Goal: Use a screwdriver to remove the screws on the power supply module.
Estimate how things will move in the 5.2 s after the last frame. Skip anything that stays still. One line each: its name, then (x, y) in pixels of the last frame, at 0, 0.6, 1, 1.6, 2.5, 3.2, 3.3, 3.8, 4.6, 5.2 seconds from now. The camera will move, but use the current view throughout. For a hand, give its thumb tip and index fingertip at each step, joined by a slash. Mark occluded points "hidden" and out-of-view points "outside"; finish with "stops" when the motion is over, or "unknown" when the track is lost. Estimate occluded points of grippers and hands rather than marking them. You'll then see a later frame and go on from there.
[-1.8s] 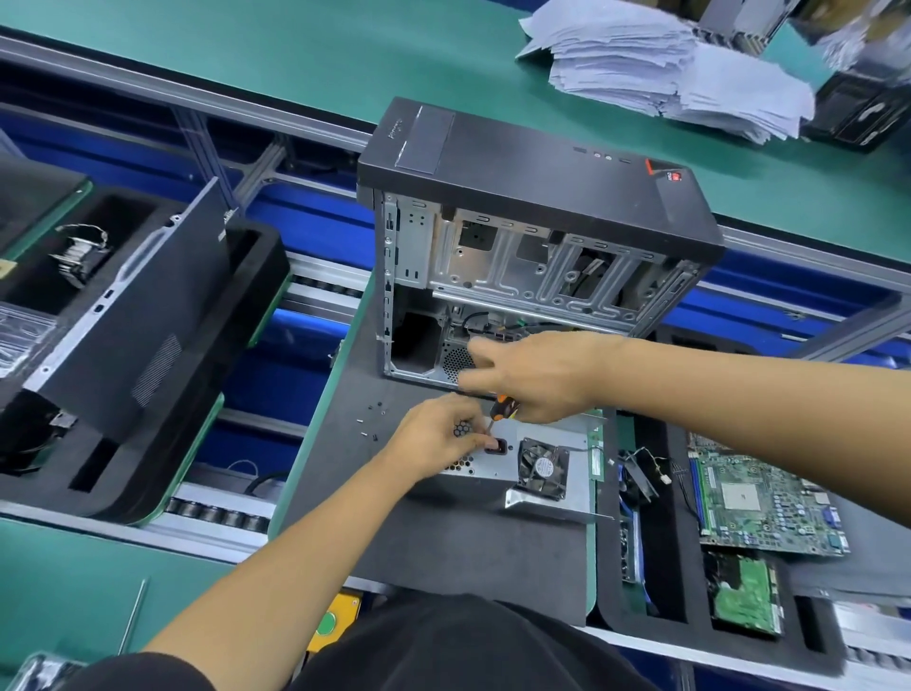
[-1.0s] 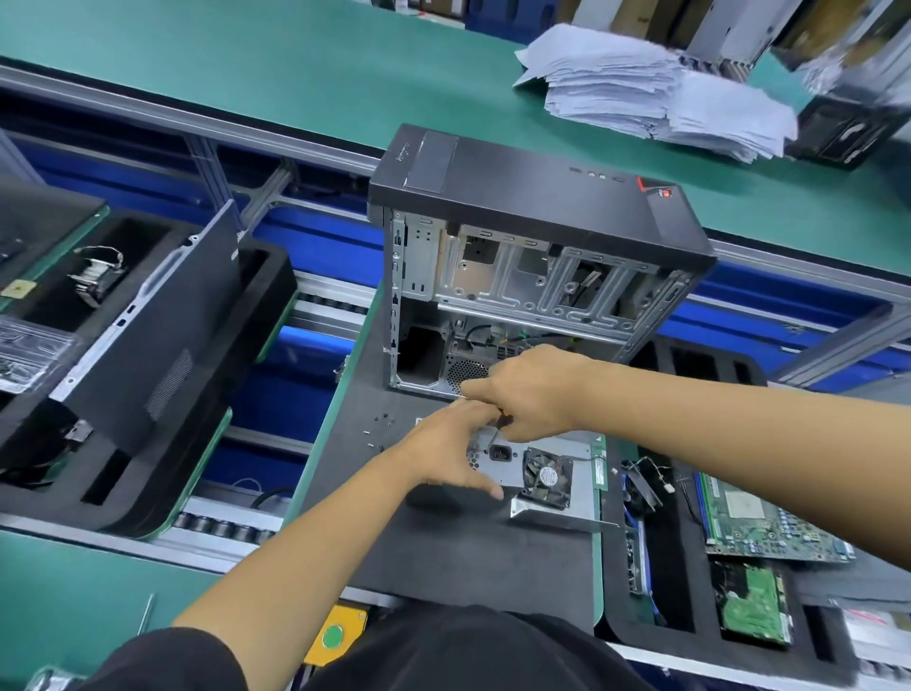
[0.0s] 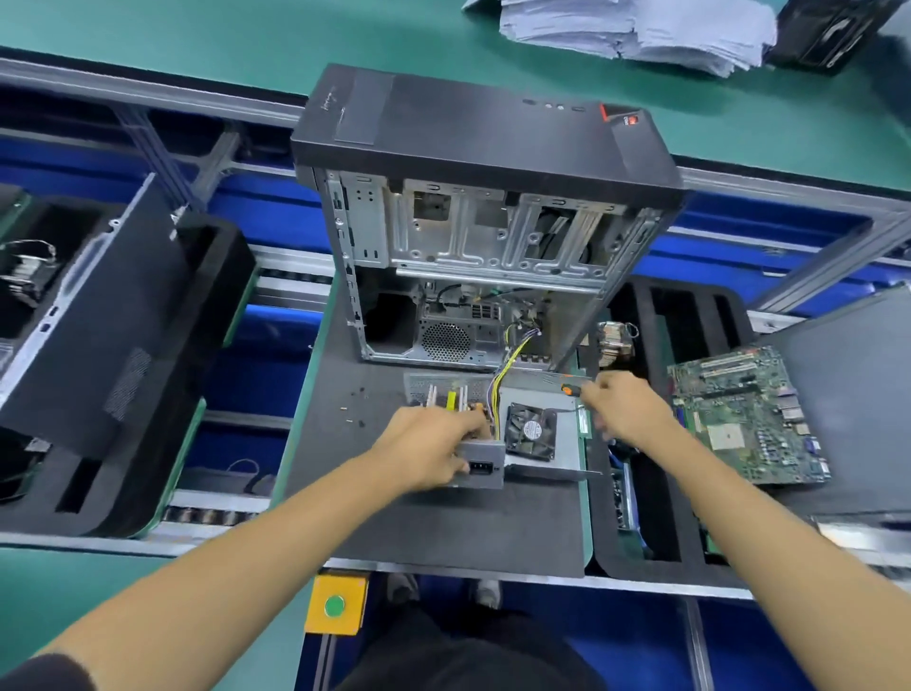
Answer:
orange and black screwdriver: (571, 390) (568, 415) (586, 413) (611, 387) (492, 425) (487, 428) (491, 428) (503, 418) (484, 419) (473, 422)
power supply module with circuit board: (455, 435) (501, 424) (552, 430) (552, 430) (495, 420) (491, 422) (497, 422) (513, 429) (486, 427) (482, 426)
small black cooling fan: (531, 430) (531, 430) (533, 439) (509, 412) (626, 432) stops
left hand: (467, 457)/(481, 428) (468, 484)/(494, 463) (527, 462)/(541, 412) (537, 444)/(546, 375) (438, 457)/(462, 449) (443, 455)/(445, 453) (465, 457)/(459, 445) (506, 459)/(494, 434) (459, 459)/(464, 463) (451, 470)/(448, 471)
right hand: (587, 389)/(595, 409) (582, 438)/(581, 433) (588, 436)/(608, 427) (595, 403)/(611, 402) (498, 440)/(498, 428) (490, 447)/(495, 438) (493, 445)/(488, 433) (506, 441)/(503, 442) (487, 446)/(491, 453) (476, 448)/(482, 455)

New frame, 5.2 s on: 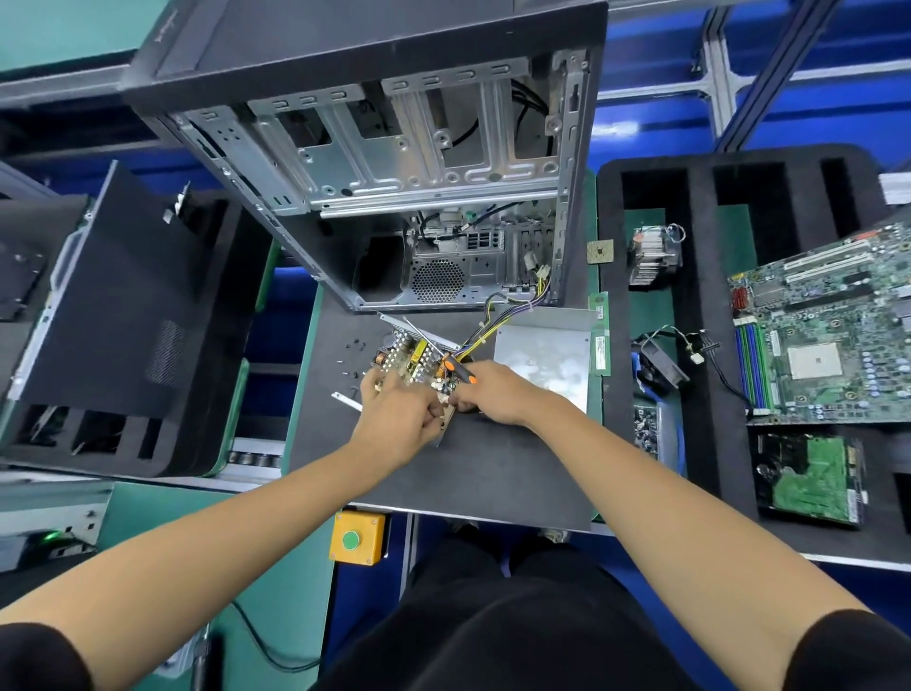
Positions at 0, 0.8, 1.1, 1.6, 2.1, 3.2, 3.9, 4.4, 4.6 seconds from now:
left hand: (433, 418)/(430, 420) (427, 418)/(426, 425) (433, 423)/(432, 424) (420, 428)/(415, 390) (425, 417)/(425, 420) (433, 396)/(430, 391) (429, 405)/(430, 396) (428, 402)/(436, 397) (433, 400)/(438, 393)

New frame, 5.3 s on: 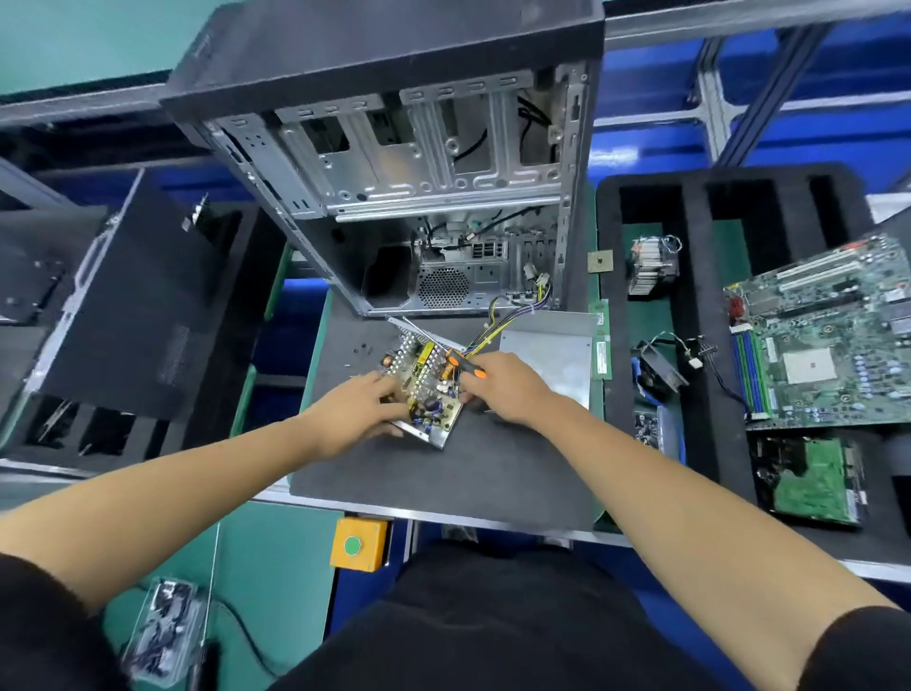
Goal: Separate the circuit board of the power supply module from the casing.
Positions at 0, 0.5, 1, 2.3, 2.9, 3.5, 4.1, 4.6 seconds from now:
orange and black screwdriver: (460, 363) (450, 306) (438, 298) (412, 291) (351, 261) (352, 262) (334, 276) (329, 275)
power supply module with circuit board: (424, 382) (411, 382) (408, 359) stops
left hand: (401, 426)/(401, 419) (426, 348)/(427, 358) (428, 324)/(423, 326) (328, 352)/(327, 355) (320, 298)/(320, 293) (342, 305)/(339, 301) (376, 331)/(364, 321) (376, 331)/(365, 323)
right hand: (466, 380)/(468, 396) (469, 318)/(471, 312) (460, 309)/(461, 305) (438, 296)/(433, 289) (374, 256)/(369, 245) (368, 252)/(370, 243) (339, 265)/(337, 256) (328, 259)/(328, 251)

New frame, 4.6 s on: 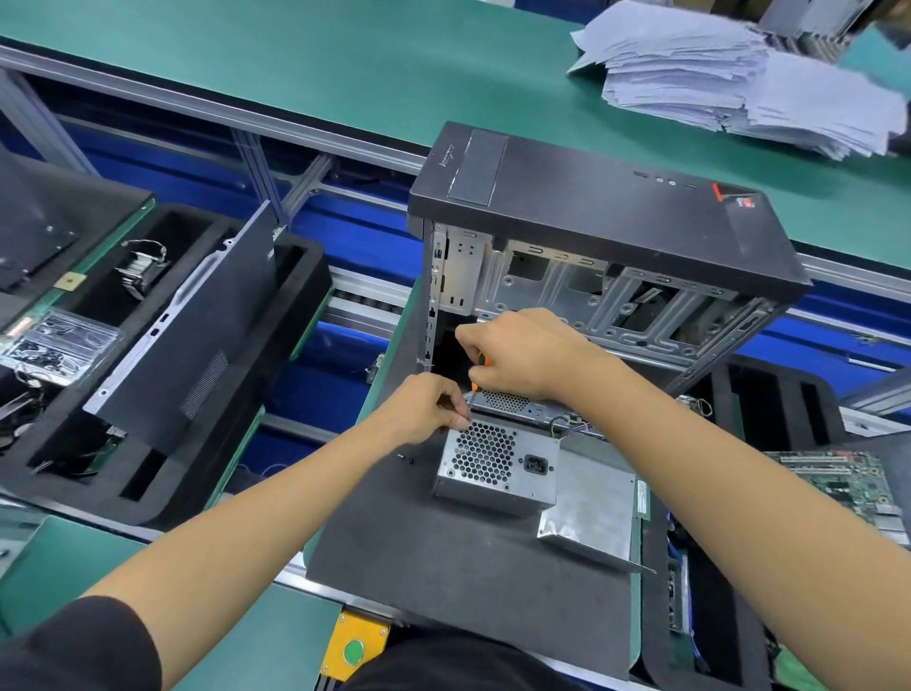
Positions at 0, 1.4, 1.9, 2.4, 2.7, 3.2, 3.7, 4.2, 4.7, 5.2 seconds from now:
orange and black screwdriver: (477, 379) (477, 380) (467, 383) (462, 384) (472, 383) (473, 388) (465, 390) (467, 390) (467, 391) (463, 397)
right hand: (479, 363)/(486, 358) (484, 379)/(479, 371) (476, 383)/(457, 376) (468, 383)/(461, 381) (479, 380)/(468, 372) (484, 374)/(480, 377) (477, 375)/(457, 378) (480, 377)/(448, 374) (456, 369)/(471, 355) (462, 369)/(467, 364)

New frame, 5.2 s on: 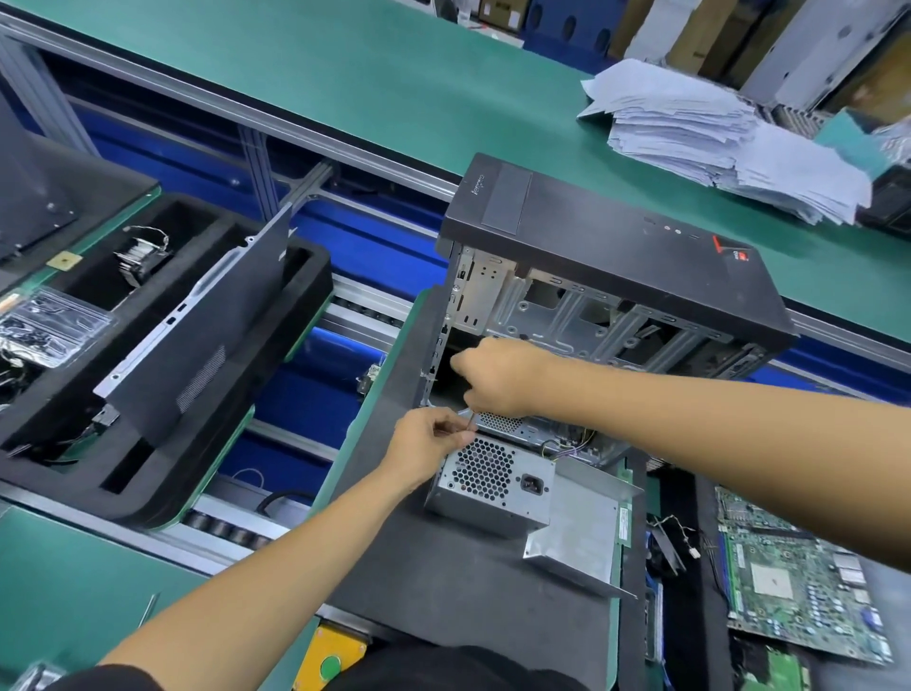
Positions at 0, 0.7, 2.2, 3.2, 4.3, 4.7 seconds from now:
orange and black screwdriver: (471, 413) (477, 408) (470, 397) (511, 416) (524, 411) (534, 386)
left hand: (473, 437)/(473, 431) (474, 439)/(470, 431) (473, 437)/(469, 433) (386, 489)/(381, 470) (407, 403)/(418, 407) (473, 405)/(474, 404)
right hand: (473, 386)/(478, 382) (478, 384)/(484, 383) (474, 394)/(445, 367) (529, 402)/(537, 404) (544, 395)/(550, 404) (558, 369)/(566, 374)

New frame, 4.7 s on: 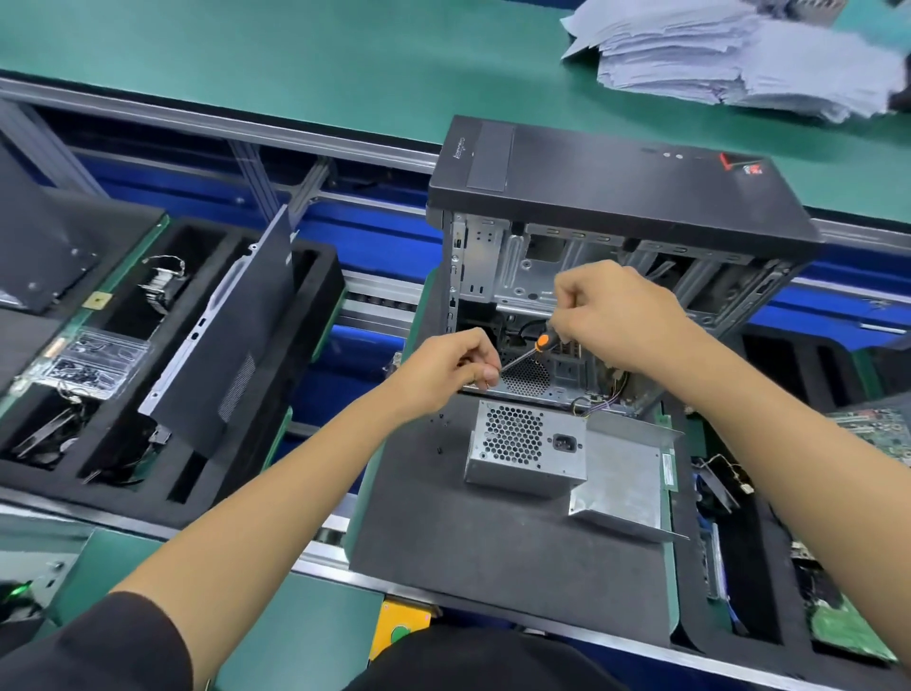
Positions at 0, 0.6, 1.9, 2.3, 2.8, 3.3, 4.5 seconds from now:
orange and black screwdriver: (545, 342) (587, 341) (560, 377) (558, 381) (555, 371) (552, 387) (551, 395)
left hand: (491, 372)/(492, 371) (523, 379)/(525, 376) (549, 421)/(538, 411) (544, 424)/(540, 403) (542, 431)/(539, 405) (541, 431)/(540, 403) (540, 404)/(536, 407)
right hand: (567, 321)/(576, 324) (606, 318)/(619, 324) (563, 370)/(548, 357) (558, 373)/(556, 357) (547, 368)/(546, 353) (542, 364)/(552, 349) (549, 370)/(550, 364)

